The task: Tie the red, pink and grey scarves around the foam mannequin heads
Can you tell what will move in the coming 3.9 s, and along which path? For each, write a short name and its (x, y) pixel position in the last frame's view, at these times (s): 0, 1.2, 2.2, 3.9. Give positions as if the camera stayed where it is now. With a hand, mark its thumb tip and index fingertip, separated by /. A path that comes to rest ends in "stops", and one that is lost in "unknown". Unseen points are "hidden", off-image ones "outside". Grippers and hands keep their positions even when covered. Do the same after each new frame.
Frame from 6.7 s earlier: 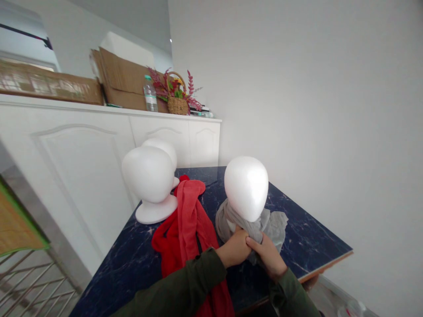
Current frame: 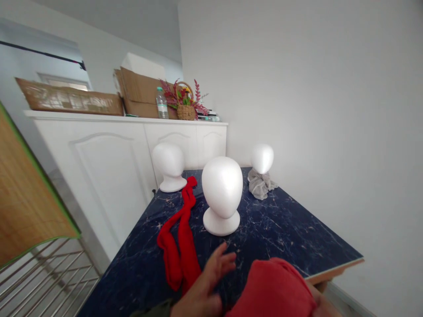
pink scarf: (274, 289) (260, 257) (230, 227) (200, 213)
left hand: (228, 263)/(222, 236) (225, 259)/(209, 256) (180, 273)/(189, 244) (195, 206)/(203, 206)
right hand: (303, 316)/(263, 275) (296, 233)/(274, 230) (289, 199)/(281, 200) (240, 210)/(240, 201)

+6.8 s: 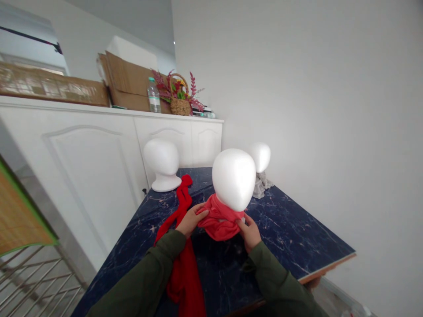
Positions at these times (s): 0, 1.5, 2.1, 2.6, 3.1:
white foam mannequin head: (233, 182) (283, 173) stops
pink scarf: (220, 220) (268, 192) stops
red scarf: (185, 260) (185, 260) (187, 243) (229, 223) (242, 210)
left hand: (210, 212)/(211, 204) (212, 222)/(212, 215) (195, 216)/(198, 209) (174, 196)/(170, 192) (172, 178)/(152, 176)
right hand: (237, 220)/(239, 211) (278, 195)/(291, 196) (222, 209)/(219, 211) (240, 202)/(236, 205) (223, 209)/(222, 211)

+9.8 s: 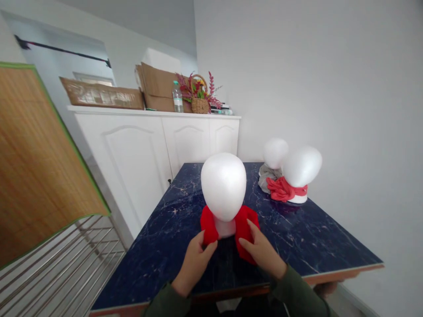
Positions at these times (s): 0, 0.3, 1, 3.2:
white foam mannequin head: (223, 189) (223, 189) (223, 189) (332, 188)
red scarf: (243, 229) (233, 234) (234, 241) (300, 239)
left hand: (214, 242)/(217, 237) (229, 255)/(239, 244) (226, 238)/(228, 235) (281, 254)/(278, 230)
right hand: (242, 239)/(246, 218) (234, 244)/(232, 235) (238, 239)/(230, 234) (340, 226)/(332, 222)

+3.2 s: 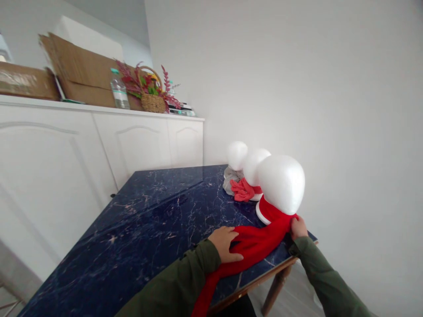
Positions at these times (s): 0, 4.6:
red scarf: (259, 238) (243, 238)
right hand: (289, 217)/(283, 215) (273, 211)/(300, 211)

